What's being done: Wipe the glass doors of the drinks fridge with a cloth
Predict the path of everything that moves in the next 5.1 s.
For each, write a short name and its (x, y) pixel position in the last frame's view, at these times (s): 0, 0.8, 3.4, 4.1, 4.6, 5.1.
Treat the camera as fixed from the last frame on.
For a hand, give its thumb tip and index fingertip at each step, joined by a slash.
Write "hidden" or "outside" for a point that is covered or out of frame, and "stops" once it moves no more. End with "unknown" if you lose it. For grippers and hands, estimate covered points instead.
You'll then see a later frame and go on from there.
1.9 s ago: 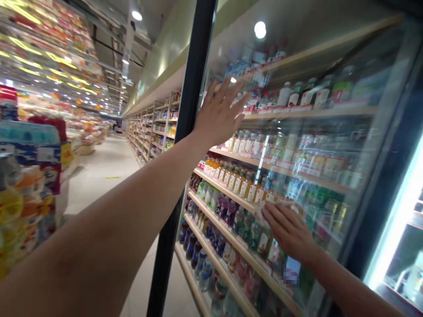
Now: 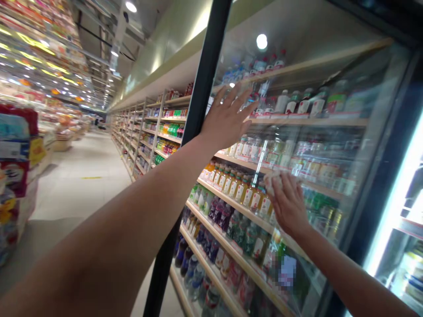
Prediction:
white cloth: (274, 182) (277, 200) hidden (295, 107) (280, 119) (295, 130)
right hand: (273, 197)/(275, 179) (281, 210)/(278, 197) unknown

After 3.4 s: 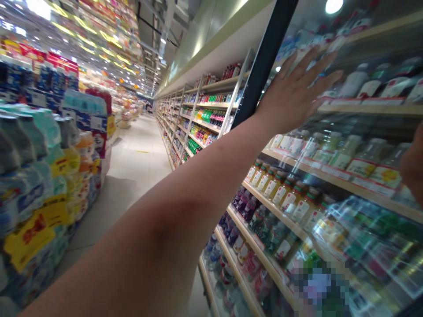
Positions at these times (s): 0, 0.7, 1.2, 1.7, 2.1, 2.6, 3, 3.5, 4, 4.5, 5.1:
white cloth: hidden (413, 74) (374, 95) (398, 113) (419, 122) outside outside outside (346, 105) outside (410, 139)
left hand: (323, 100)/(339, 72) (320, 100)/(338, 71) (319, 99)/(339, 73) (320, 100)/(339, 73) (320, 101)/(339, 72) (320, 99)/(339, 74) (319, 99)/(337, 72) (322, 100)/(344, 72) (331, 91)/(366, 52) (325, 96)/(352, 67) (334, 93)/(352, 67)

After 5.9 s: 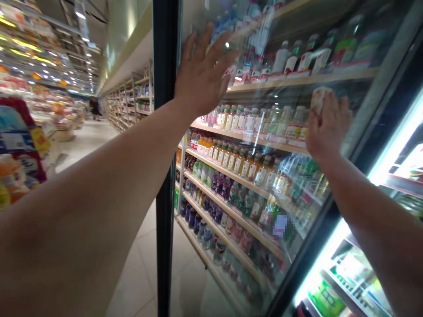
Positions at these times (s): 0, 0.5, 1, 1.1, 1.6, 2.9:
white cloth: (322, 99) (283, 113) (274, 122) (281, 112) (297, 99) (301, 88)
right hand: (306, 120)/(317, 96) (281, 130)/(284, 104) (277, 133)/(277, 111) (282, 127)/(285, 104) (286, 121)/(295, 95) (290, 104)/(297, 81)

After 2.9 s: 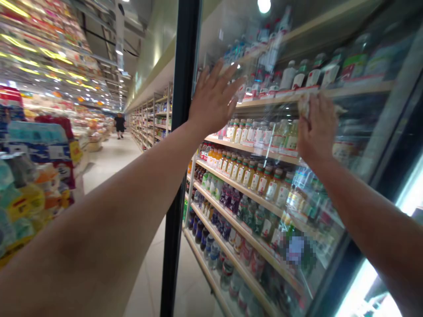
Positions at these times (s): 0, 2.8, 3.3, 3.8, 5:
white cloth: (309, 104) (271, 98) (276, 98) (273, 92) (257, 127)
left hand: (236, 100)/(249, 80) (269, 124)/(282, 111) (268, 127)/(286, 110) (269, 118)/(289, 104) (241, 129)/(264, 122)

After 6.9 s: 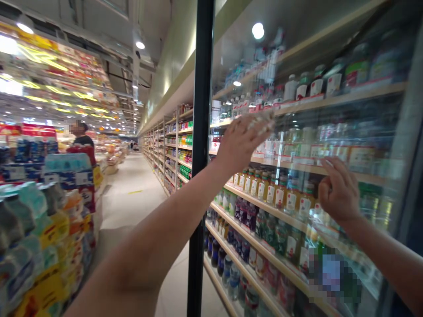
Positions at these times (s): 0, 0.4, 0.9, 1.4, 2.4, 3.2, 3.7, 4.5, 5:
white cloth: (260, 124) (254, 138) (263, 200) (278, 205) (259, 177) (257, 206) (253, 211) (252, 200) (267, 210)
left hand: (253, 141)/(270, 134) (250, 158)/(265, 147) (257, 217)/(272, 206) (272, 218)/(287, 208) (264, 199)/(273, 184) (257, 222)/(264, 207) (252, 224)/(260, 211) (249, 217)/(258, 202) (262, 219)/(274, 208)
right hand: (323, 181)/(323, 160) (325, 181)/(325, 160) (329, 181)/(327, 161) (330, 180)/(328, 159) (315, 178)/(317, 157) (309, 179)/(313, 160) stops

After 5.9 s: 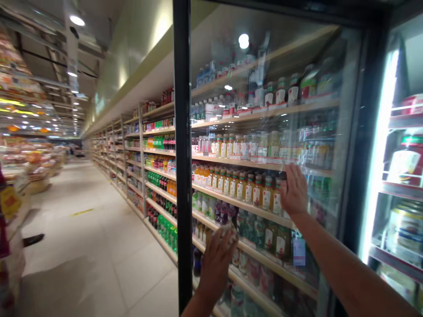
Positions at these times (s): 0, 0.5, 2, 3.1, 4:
white cloth: (228, 234) (228, 248) (260, 222) (258, 188) (228, 128)
left hand: (225, 247)/(237, 234) (226, 262)/(237, 248) (258, 231)/(265, 221) (249, 198)/(262, 190) (229, 149)/(242, 135)

